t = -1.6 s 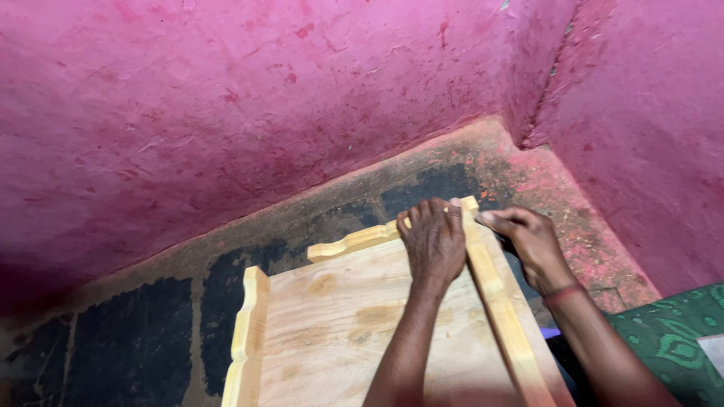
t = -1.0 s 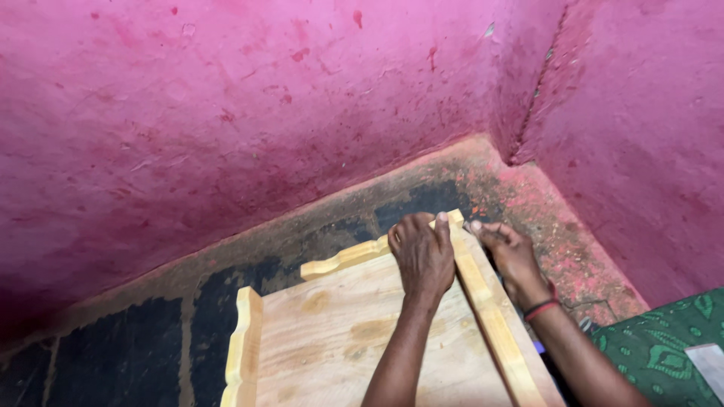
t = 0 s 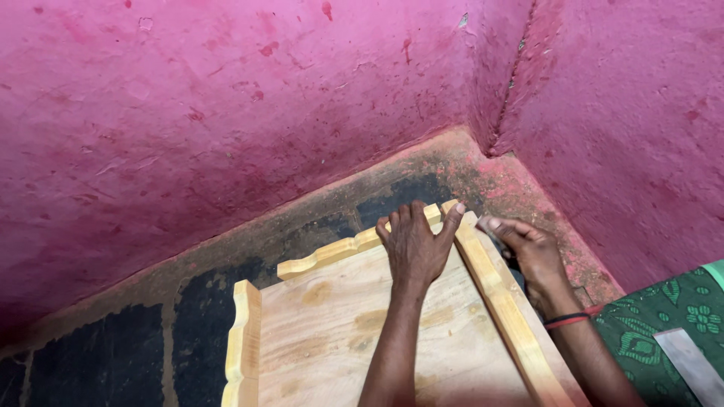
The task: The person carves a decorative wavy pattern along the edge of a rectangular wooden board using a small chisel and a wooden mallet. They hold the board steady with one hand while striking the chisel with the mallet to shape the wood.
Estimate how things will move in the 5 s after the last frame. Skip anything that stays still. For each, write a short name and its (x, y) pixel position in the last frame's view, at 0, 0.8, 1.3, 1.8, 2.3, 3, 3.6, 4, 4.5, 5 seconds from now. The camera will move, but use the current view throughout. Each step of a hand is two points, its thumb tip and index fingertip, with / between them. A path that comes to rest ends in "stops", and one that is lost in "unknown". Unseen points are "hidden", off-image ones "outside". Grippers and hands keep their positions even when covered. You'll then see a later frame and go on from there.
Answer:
small piece of sandpaper: (484, 224) (480, 223) (481, 216) (474, 206) (462, 208) (482, 227) (486, 228) (488, 239) (494, 243) (490, 235)
right hand: (500, 229)/(493, 227) (486, 223)/(485, 221) (487, 219)/(485, 217) (479, 214)/(482, 214) (475, 214)/(477, 217) (489, 224)/(488, 225) (490, 230)/(490, 231) (492, 235)/(490, 235) (495, 240)/(493, 242) (489, 234)/(488, 238)

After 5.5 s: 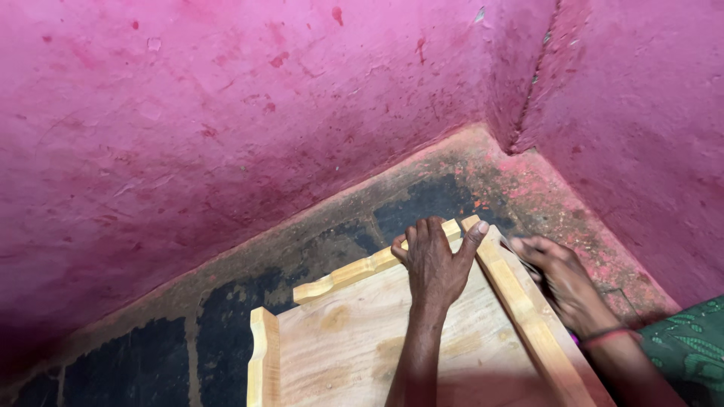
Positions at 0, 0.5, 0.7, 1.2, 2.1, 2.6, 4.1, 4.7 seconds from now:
small piece of sandpaper: (506, 242) (500, 238) (486, 222) (483, 224) (548, 325) (521, 281) (584, 380) (559, 349)
left hand: (484, 230)/(444, 229) (482, 228)/(443, 228) (481, 229)/(442, 228) (479, 227)/(438, 224) (480, 232)/(441, 231) (481, 236)/(442, 231) (476, 228)/(437, 221) (476, 247)/(441, 236)
right hand: (506, 240)/(504, 242) (505, 240)/(506, 241) (502, 230)/(502, 233) (498, 232)/(499, 235) (559, 324)/(561, 330) (534, 290)/(539, 297) (590, 373)/(600, 382) (569, 362)/(563, 359)

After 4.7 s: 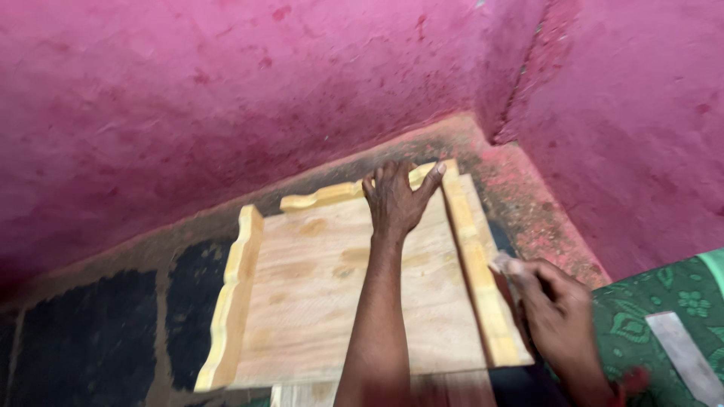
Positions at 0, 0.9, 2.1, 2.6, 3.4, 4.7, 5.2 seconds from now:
wooden shelf unit with wavy trim: (362, 283) (382, 271) (372, 268) (368, 269) (365, 273) (368, 275) (378, 276)
small piece of sandpaper: (499, 263) (513, 309) (479, 210) (462, 200) (490, 231) (489, 235) (428, 167)
left hand: (442, 175)/(414, 173) (357, 183)/(321, 175) (438, 164)/(393, 151) (436, 164)/(390, 151) (434, 170)/(390, 154) (433, 175)/(391, 158) (440, 179)/(396, 161)
right hand: (505, 273)/(501, 273) (536, 305)/(535, 308) (491, 217)/(495, 223) (479, 208)/(482, 213) (499, 231)/(504, 239) (498, 235)/(501, 244) (437, 172)/(441, 177)

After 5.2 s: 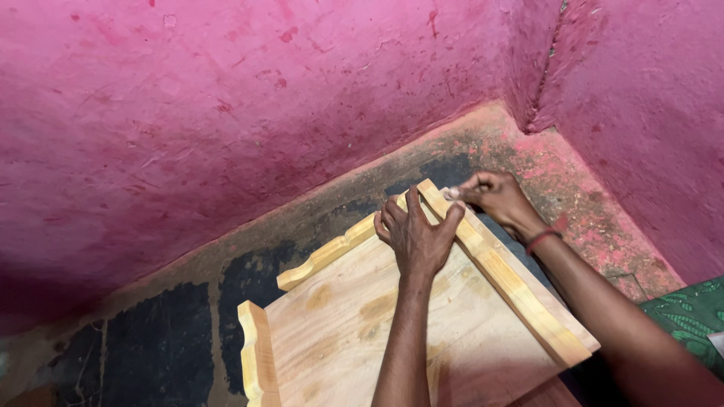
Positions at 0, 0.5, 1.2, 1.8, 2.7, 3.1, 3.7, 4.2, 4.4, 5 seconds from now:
small piece of sandpaper: (448, 193) (543, 288) (473, 209) (490, 226) (555, 302) (464, 206) (508, 251) (480, 218) (448, 185) (541, 292)
left hand: (462, 210)/(412, 190) (463, 206)/(411, 185) (463, 209)/(413, 186) (466, 209)/(414, 184) (462, 204)/(413, 183) (455, 201)/(416, 185) (457, 202)/(422, 185) (457, 202)/(421, 185) (455, 203)/(420, 185) (448, 199)/(416, 186)
right hand: (458, 199)/(465, 203) (549, 282)/(562, 290) (481, 216)/(484, 221) (507, 234)/(511, 239) (554, 284)/(563, 293) (475, 211)/(483, 212) (522, 258)/(531, 261) (490, 221)/(499, 226) (451, 186)/(461, 189) (553, 286)/(573, 298)

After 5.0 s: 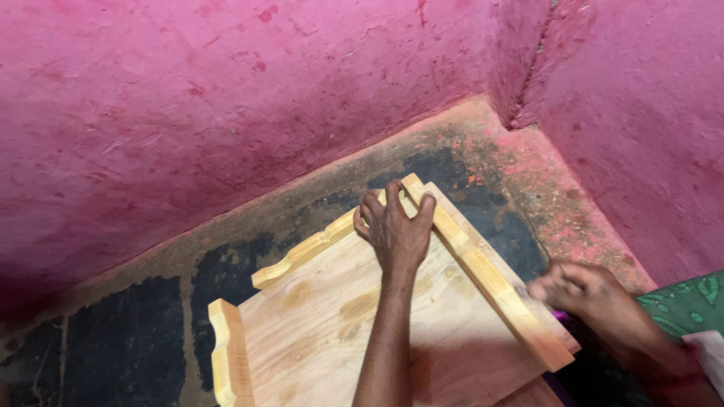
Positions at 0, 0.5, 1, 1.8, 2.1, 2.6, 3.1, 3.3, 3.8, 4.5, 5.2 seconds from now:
wooden shelf unit with wavy trim: (379, 322) (383, 321) (395, 327) (378, 322) (355, 305) (334, 318) (338, 325) (343, 322) (342, 325) (345, 322) (335, 317)
small piece of sandpaper: (523, 291) (465, 224) (557, 280) (570, 275) (526, 206) (489, 255) (451, 231) (487, 253) (470, 243) (475, 242) (398, 202)
left hand: (432, 198)/(400, 183) (436, 196)/(398, 183) (454, 199)/(402, 187) (412, 192)/(379, 186) (385, 176)/(336, 164) (450, 297)/(360, 208) (455, 297)/(359, 217) (460, 293)/(362, 218) (443, 278)/(356, 213) (434, 269)/(351, 211) (453, 285)/(362, 215)
right hand: (535, 285)/(553, 296) (483, 226)/(486, 232) (582, 288)/(575, 286) (561, 245)/(563, 253) (539, 216)/(529, 218) (493, 245)/(488, 247) (459, 228)/(466, 232) (482, 244)/(492, 249) (471, 238)/(481, 243) (475, 237)/(483, 244) (411, 203)/(416, 205)

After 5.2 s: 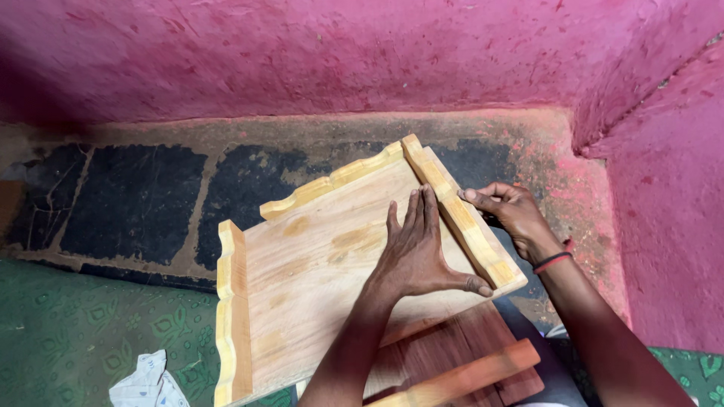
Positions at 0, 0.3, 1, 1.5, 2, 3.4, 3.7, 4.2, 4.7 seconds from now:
small piece of sandpaper: (462, 194) (524, 275) (518, 260) (460, 201) (492, 234) (510, 258) (482, 215) (476, 204) (466, 189)
left hand: (482, 298)/(424, 190) (487, 299)/(423, 188) (488, 299)/(428, 191) (482, 300)/(422, 195) (489, 301)/(429, 195) (486, 306)/(428, 197) (494, 306)/(435, 198) stops
right hand: (475, 201)/(476, 206) (527, 264)/(529, 271) (519, 255)/(524, 262) (477, 209)/(482, 215) (500, 236)/(503, 239) (512, 254)/(516, 260) (487, 217)/(494, 222) (480, 211)/(486, 215) (475, 195)/(481, 206)

